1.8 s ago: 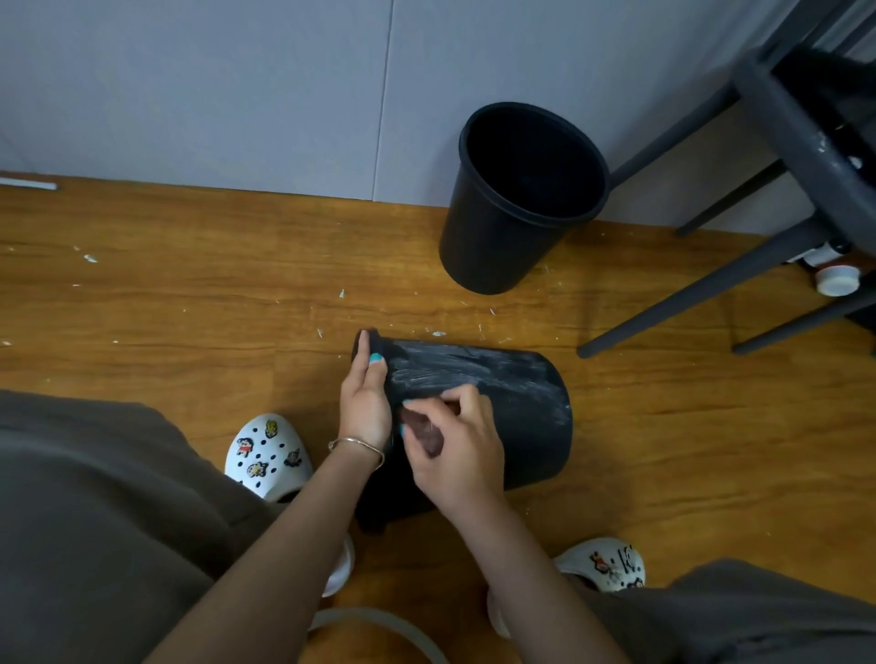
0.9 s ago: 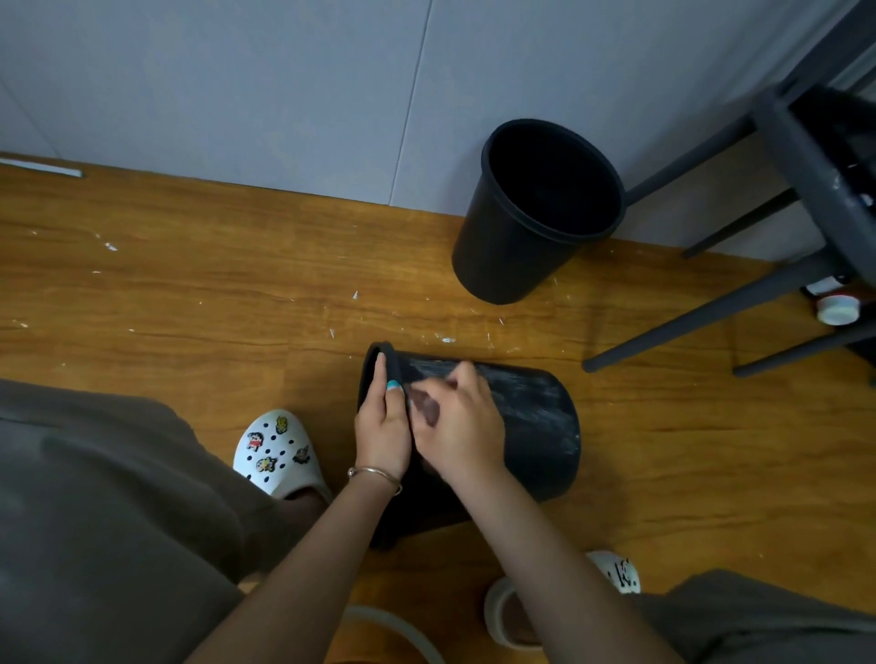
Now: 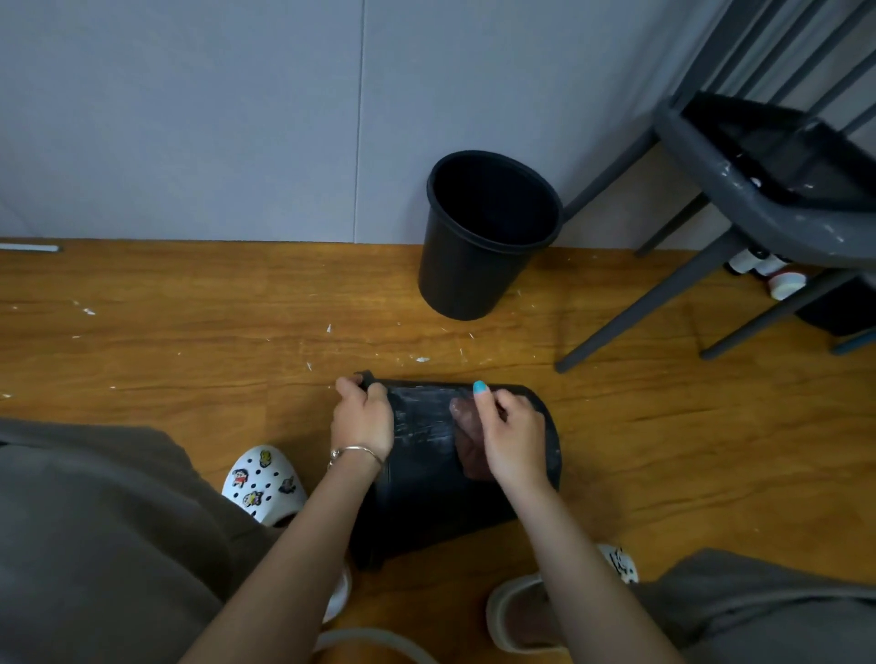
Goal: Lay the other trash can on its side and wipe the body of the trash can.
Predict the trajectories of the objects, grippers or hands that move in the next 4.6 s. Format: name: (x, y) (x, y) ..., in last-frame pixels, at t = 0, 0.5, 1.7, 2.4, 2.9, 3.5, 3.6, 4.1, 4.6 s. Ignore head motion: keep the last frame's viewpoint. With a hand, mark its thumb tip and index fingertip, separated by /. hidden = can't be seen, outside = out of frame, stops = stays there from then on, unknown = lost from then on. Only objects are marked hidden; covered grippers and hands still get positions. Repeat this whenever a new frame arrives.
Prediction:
black plastic trash can: (452, 463) (452, 465) (446, 449) (460, 443) (461, 441) (462, 443) (461, 442) (461, 448) (459, 450)
brown rag: (468, 435) (434, 418) (527, 420) (551, 423) (564, 412) (589, 455) (545, 433) (559, 439) (536, 441)
left hand: (372, 384)/(361, 376) (372, 381)/(359, 361) (376, 363)/(368, 358) (455, 447)/(375, 367) (449, 450)/(372, 367) (451, 455)/(373, 371) (452, 451)/(374, 368) (452, 460)/(371, 375) (454, 453)/(370, 372)
right hand: (479, 385)/(473, 403) (417, 415)/(437, 394) (512, 419)/(524, 401) (534, 417)/(550, 407) (553, 405)/(569, 409) (588, 435)/(598, 441) (534, 431)/(554, 419) (543, 433)/(562, 434) (523, 439)/(545, 428)

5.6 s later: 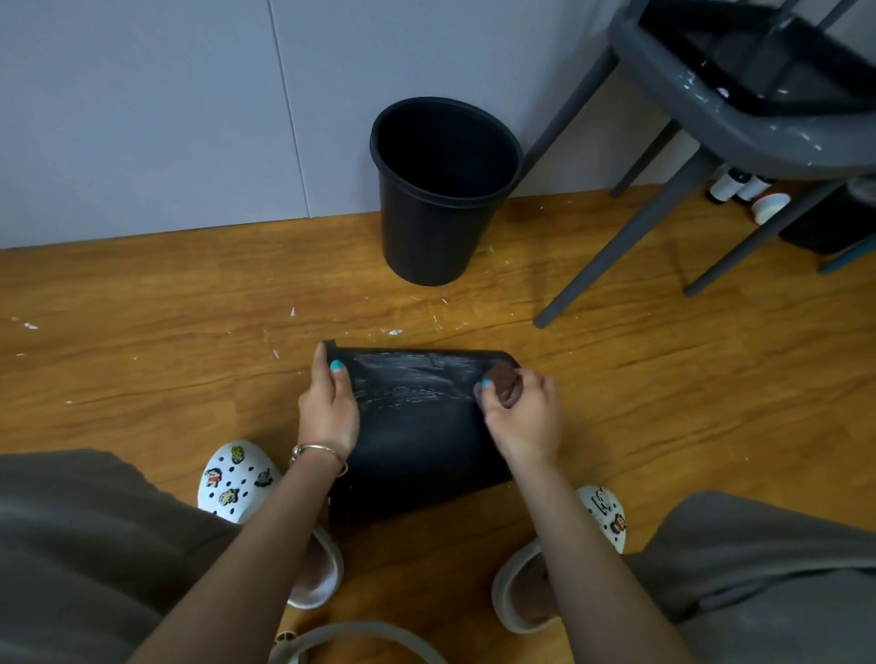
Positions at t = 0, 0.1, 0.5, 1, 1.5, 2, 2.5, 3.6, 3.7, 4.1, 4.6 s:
brown rag: (502, 385) (480, 388) (496, 390) (531, 384) (509, 384) (491, 389) (397, 398) (374, 412) (364, 380) (372, 417) (376, 426)
left hand: (338, 361)/(321, 338) (334, 371)/(318, 344) (339, 376)/(318, 348) (341, 376)/(322, 346) (342, 387)/(322, 353) (349, 382)/(328, 351) (340, 384)/(326, 354) (331, 382)/(326, 357) stops
right hand: (488, 382)/(514, 373) (469, 388)/(489, 376) (483, 393)/(503, 377) (514, 384)/(538, 376) (504, 385)/(523, 375) (478, 391)/(502, 379) (386, 402)/(408, 384) (358, 416)/(368, 394) (351, 381)/(362, 365) (357, 416)/(365, 400) (360, 427)/(367, 410)

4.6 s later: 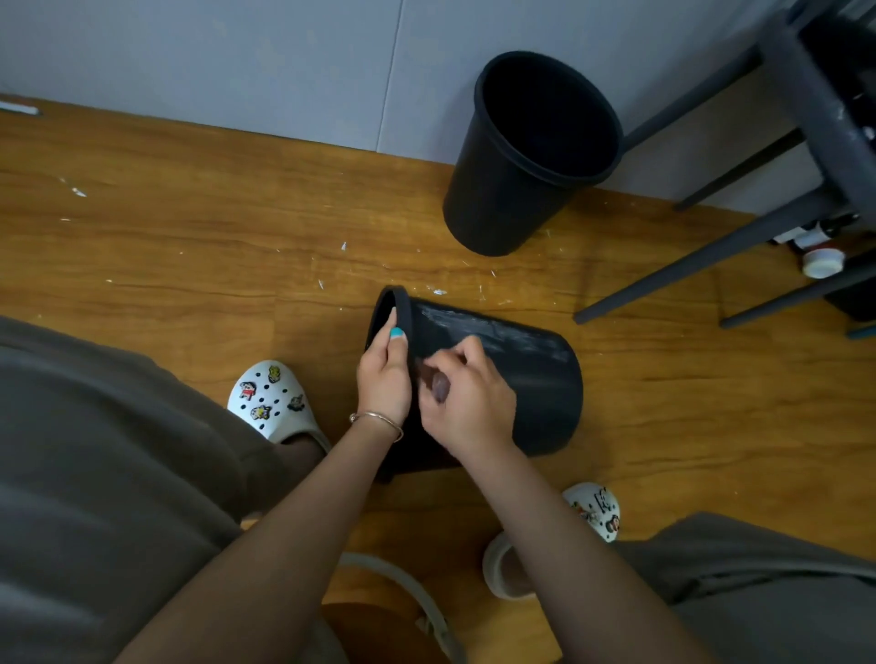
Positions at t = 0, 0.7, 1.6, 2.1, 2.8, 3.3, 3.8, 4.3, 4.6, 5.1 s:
black plastic trash can: (474, 385) (475, 388) (474, 387) (482, 408) (488, 393) (484, 393) stops
brown rag: (435, 382) (437, 343) (448, 386) (477, 369) (460, 366) (454, 337) (456, 383) (459, 403) (468, 386) (469, 399)
left hand: (397, 334)/(396, 308) (410, 337)/(400, 308) (406, 341)/(396, 305) (427, 335)/(404, 297) (420, 331)/(408, 291) stops
right hand: (421, 379)/(429, 364) (424, 336)/(435, 320) (426, 381)/(436, 359) (458, 361)/(481, 345) (441, 350)/(443, 337) (443, 323)/(444, 320) (438, 369)/(442, 359) (440, 392)/(445, 384) (453, 374)/(456, 365) (460, 388)/(466, 383)

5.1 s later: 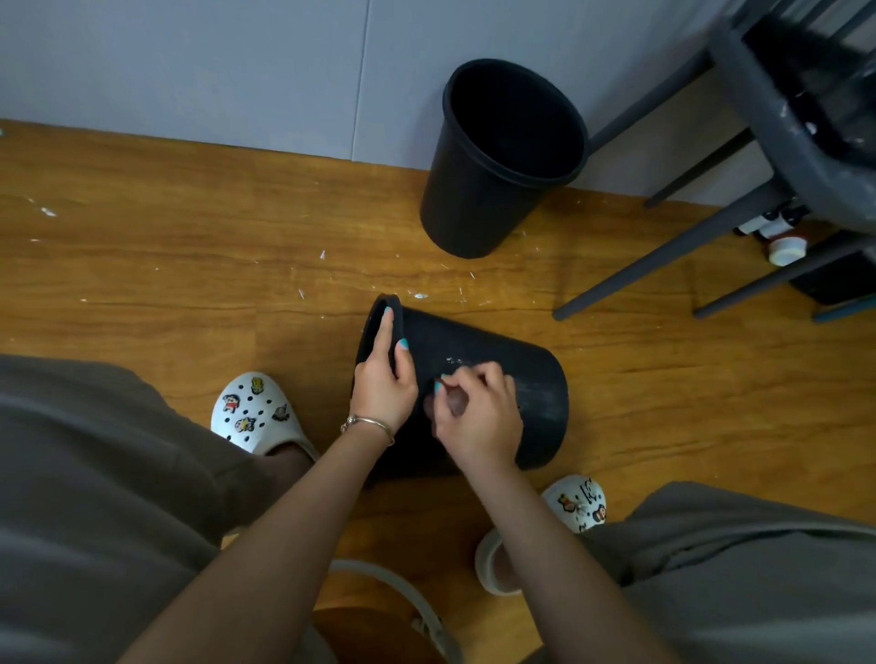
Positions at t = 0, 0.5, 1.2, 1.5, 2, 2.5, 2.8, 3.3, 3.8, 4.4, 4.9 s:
black plastic trash can: (460, 396) (464, 390) (468, 393) (470, 391) (474, 389) (472, 385) (473, 382) (473, 380) (479, 383) (474, 381) (472, 380)
brown rag: (450, 400) (468, 357) (484, 366) (464, 368) (508, 367) (486, 355) (469, 388) (482, 344) (519, 343) (511, 338) (509, 328)
left hand: (399, 342)/(383, 303) (403, 340)/(383, 301) (406, 341)/(386, 300) (408, 337)/(389, 296) (484, 401)/(471, 325) (460, 432)/(461, 324) (462, 424)/(459, 313) (465, 427)/(461, 318) stops
right hand: (441, 389)/(447, 384) (461, 338)/(464, 337) (474, 353)/(476, 348) (458, 360)/(460, 351) (502, 352)/(507, 346) (482, 340)/(487, 337) (457, 380)/(463, 372) (477, 334)/(479, 329) (520, 334)/(523, 331) (507, 336)/(511, 329) (505, 319)/(510, 316)

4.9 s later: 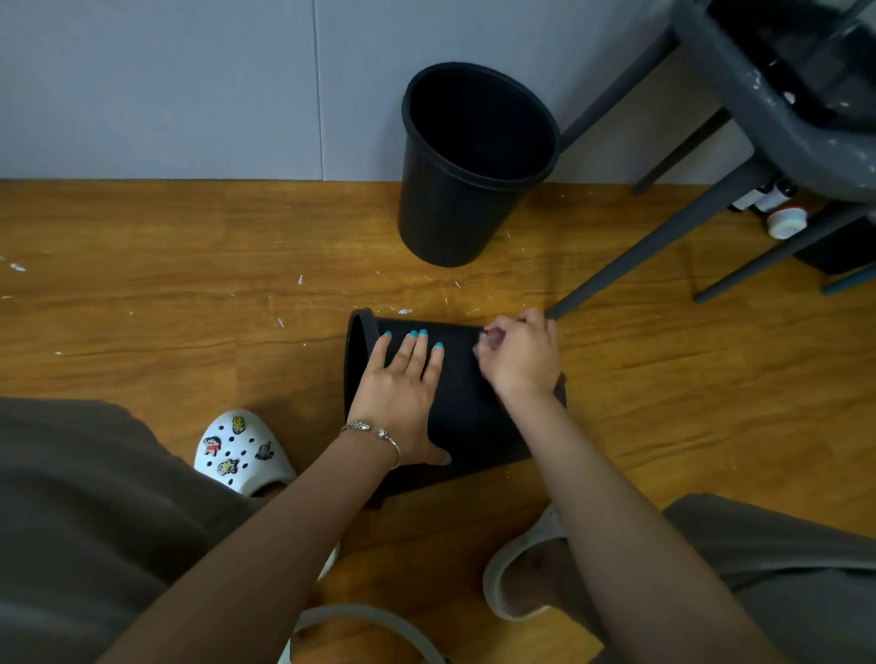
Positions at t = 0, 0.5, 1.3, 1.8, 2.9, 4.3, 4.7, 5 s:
black plastic trash can: (453, 401) (454, 408) (414, 389) (407, 387) (405, 385) (416, 408) (420, 418) (424, 346)
brown rag: (490, 341) (499, 345) (513, 370) (471, 353) (483, 351) (534, 372) (516, 402) (501, 330)
left hand: (456, 450)/(442, 334) (455, 460)/(441, 342) (465, 432)/(446, 321) (461, 424)/(445, 318) (462, 414)/(441, 309) (486, 417)/(448, 327) (374, 388)/(331, 370) (410, 306)/(407, 249)
right hand: (485, 331)/(490, 328) (495, 336)/(501, 333) (502, 345)/(528, 333) (459, 347)/(471, 334) (472, 350)/(486, 337) (524, 337)/(541, 345) (499, 371)/(515, 366) (454, 314)/(488, 211)

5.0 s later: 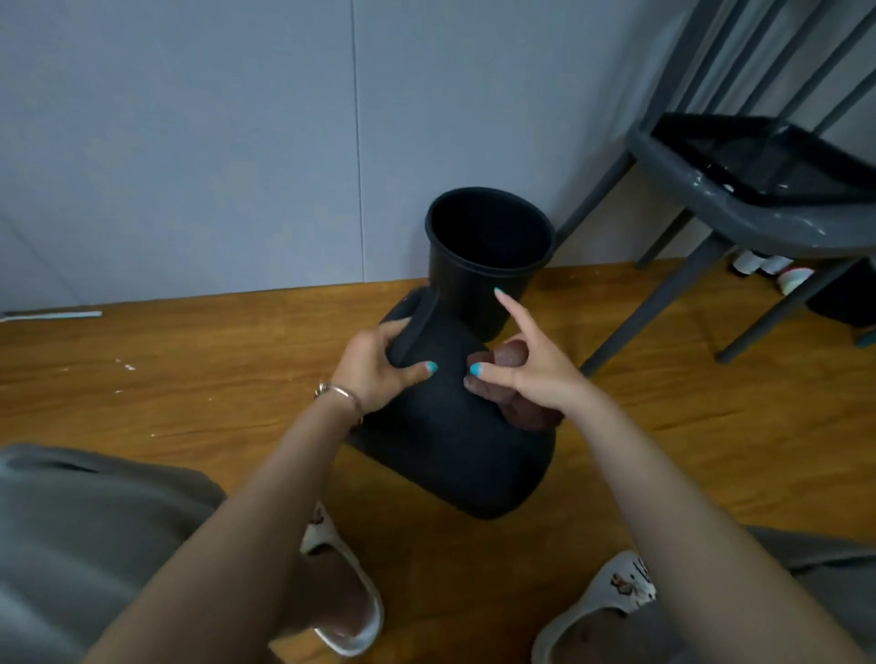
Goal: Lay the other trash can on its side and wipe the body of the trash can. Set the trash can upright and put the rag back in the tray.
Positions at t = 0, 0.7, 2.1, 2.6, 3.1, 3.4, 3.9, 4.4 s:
black plastic trash can: (452, 407) (358, 282) (353, 261) stops
brown rag: (512, 383) (406, 323) (521, 288) (602, 227) (710, 157) outside outside (783, 131)
left hand: (436, 368)/(432, 325) (366, 306)/(352, 302) (526, 207)/(502, 255) (583, 204)/(588, 196) (692, 94)/(682, 131) (854, 21)/(810, 78) outside (772, 132)/(750, 108)
right hand: (472, 372)/(492, 293) (384, 302)/(392, 292) (555, 239)/(555, 227) (625, 232)/(616, 215) (747, 153)/(749, 138) outside outside (794, 132)/(795, 114)

